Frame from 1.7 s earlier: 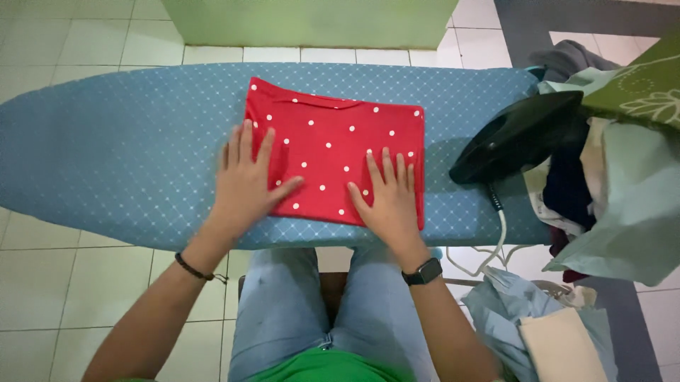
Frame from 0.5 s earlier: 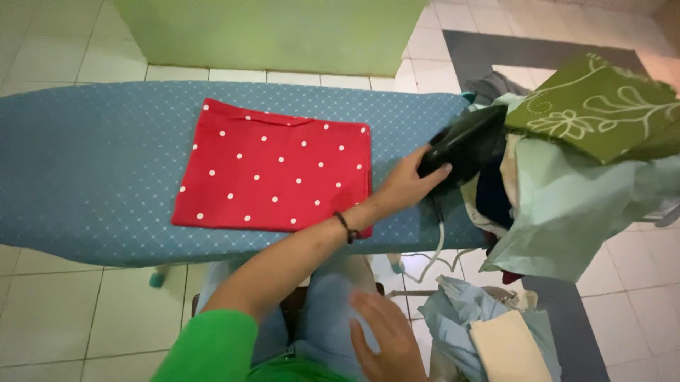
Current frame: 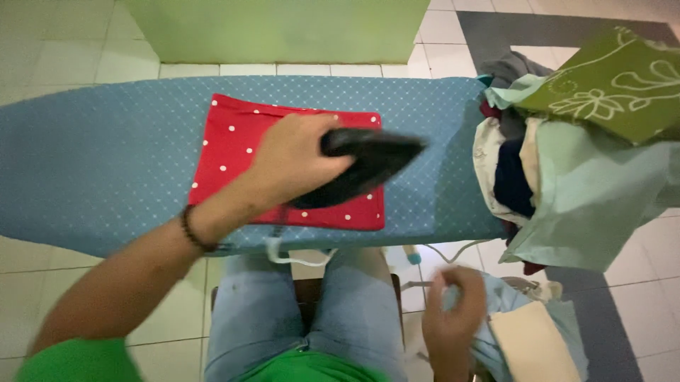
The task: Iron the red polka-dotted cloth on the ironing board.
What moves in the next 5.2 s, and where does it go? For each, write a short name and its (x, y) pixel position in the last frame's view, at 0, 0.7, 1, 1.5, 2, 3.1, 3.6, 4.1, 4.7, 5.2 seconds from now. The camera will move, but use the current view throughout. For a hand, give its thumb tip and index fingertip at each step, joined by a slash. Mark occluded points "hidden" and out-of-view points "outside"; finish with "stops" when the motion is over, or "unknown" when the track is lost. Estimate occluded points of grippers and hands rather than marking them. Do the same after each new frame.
black clothes iron: (348, 168) (301, 209) (344, 205) (227, 195) (334, 180) (309, 158) (277, 142) (246, 135) (310, 130) (222, 134)
left hand: (344, 157)/(333, 152) (317, 207)/(310, 196) (357, 199)/(357, 195) (233, 184)/(227, 178) (349, 166)/(345, 167) (321, 139)/(317, 140) (287, 126)/(283, 127) (255, 120)/(248, 117) (323, 110)/(323, 114) (227, 117)/(231, 112)
right hand: (439, 277)/(438, 276) (398, 242)/(402, 241) (403, 241)/(406, 240) (394, 214)/(407, 201) (423, 196)/(418, 178) (386, 201)/(413, 175) (386, 199)/(414, 174) (384, 201)/(411, 176) (386, 195)/(410, 171) (374, 193)/(400, 172)

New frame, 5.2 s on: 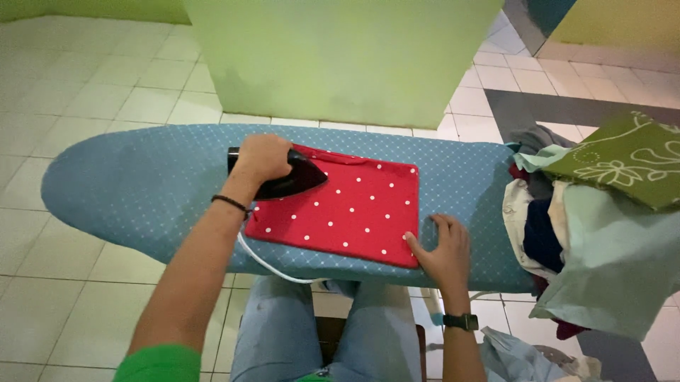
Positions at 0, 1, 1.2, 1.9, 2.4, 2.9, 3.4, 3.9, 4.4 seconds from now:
black clothes iron: (276, 173) (350, 183) (318, 180) (338, 196) (323, 203) (292, 209) (347, 224) (264, 216) (375, 243)
left hand: (283, 160)/(286, 156) (363, 166)/(359, 166) (328, 168)/(322, 165) (353, 181)/(347, 181) (335, 190)/(329, 187) (304, 202)/(298, 194) (359, 212)/(357, 210) (278, 210)/(271, 203) (393, 236)/(393, 232)
right hand: (405, 238)/(429, 222) (411, 229)/(435, 214) (411, 229)/(434, 213) (419, 232)/(437, 219) (434, 228)/(439, 220) (429, 230)/(437, 220) (432, 229)/(438, 220) (432, 229)/(438, 220) (457, 231)/(447, 217)

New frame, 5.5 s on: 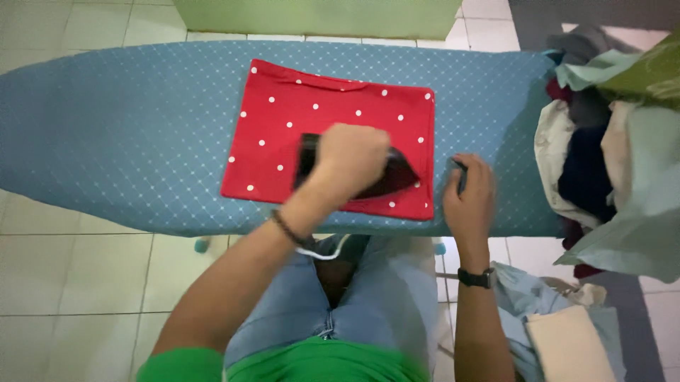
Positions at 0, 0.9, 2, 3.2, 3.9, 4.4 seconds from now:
black clothes iron: (355, 169) (245, 140) (244, 126) (248, 98) (376, 114) (267, 157)
left hand: (374, 154)/(371, 155) (258, 123)/(251, 120) (260, 109)/(249, 103) (246, 77)/(247, 74) (394, 88)/(393, 99) (275, 133)/(260, 129)
right hand: (456, 171)/(454, 161) (454, 176)/(452, 168) (425, 183)/(453, 169) stops

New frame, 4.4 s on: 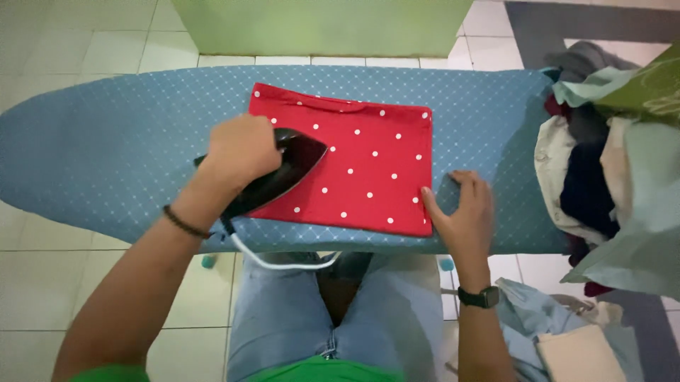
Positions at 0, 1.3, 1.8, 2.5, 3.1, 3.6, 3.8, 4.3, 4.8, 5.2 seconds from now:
black clothes iron: (268, 171) (251, 140) (365, 148) (239, 163) (376, 179) (244, 179) (234, 183) (376, 198) (254, 193) (271, 194)
left hand: (275, 148)/(262, 145) (294, 117)/(256, 125) (419, 137)/(391, 129) (279, 149)/(249, 152) (430, 178)/(406, 167) (289, 168)/(261, 164) (277, 173)/(247, 167) (434, 203)/(405, 189) (297, 194)/(271, 180) (320, 185)/(288, 174)
right hand: (421, 193)/(448, 180) (423, 189)/(448, 173) (427, 184)/(449, 175) (423, 184)/(445, 175) (455, 182)/(448, 173) (445, 182)/(449, 175) (444, 182)/(446, 175) (458, 185)/(450, 174) (434, 184)/(447, 177) (431, 184)/(446, 178)

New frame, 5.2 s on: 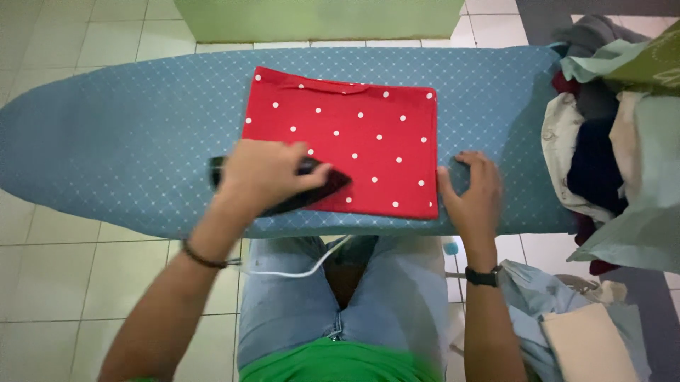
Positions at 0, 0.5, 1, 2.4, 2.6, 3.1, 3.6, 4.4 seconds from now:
black clothes iron: (278, 185) (382, 172) (236, 153) (264, 130) (321, 128) (343, 117) (266, 105) (325, 115)
left hand: (328, 174)/(295, 163) (437, 171)/(412, 156) (280, 137)/(244, 135) (308, 111)/(276, 102) (371, 114)/(338, 103) (396, 101)/(354, 99) (310, 81)/(273, 80) (379, 94)/(339, 101)
right hand: (440, 171)/(456, 164) (471, 166)/(462, 159) (452, 168)/(459, 162) (431, 175)/(456, 162) (434, 173)/(459, 161) (438, 173)/(460, 161) stops

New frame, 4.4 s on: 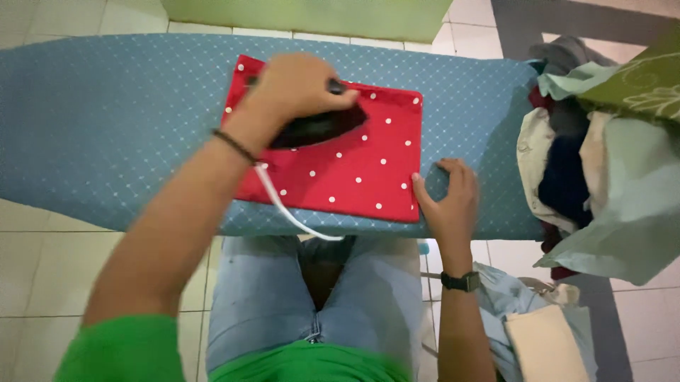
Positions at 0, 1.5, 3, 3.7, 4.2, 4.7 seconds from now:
black clothes iron: (304, 112) (203, 130) (218, 156) (329, 188) (198, 167) (329, 166)
left hand: (360, 95)/(318, 99) (246, 117)/(211, 118) (272, 152)/(234, 150) (388, 198)/(358, 185) (245, 160)/(209, 156) (388, 166)/(357, 155)
right hand: (415, 177)/(437, 166) (414, 175)/(428, 170) (419, 175)/(438, 168) (438, 174)/(440, 169) (418, 175)/(435, 169) (433, 172)/(436, 167)

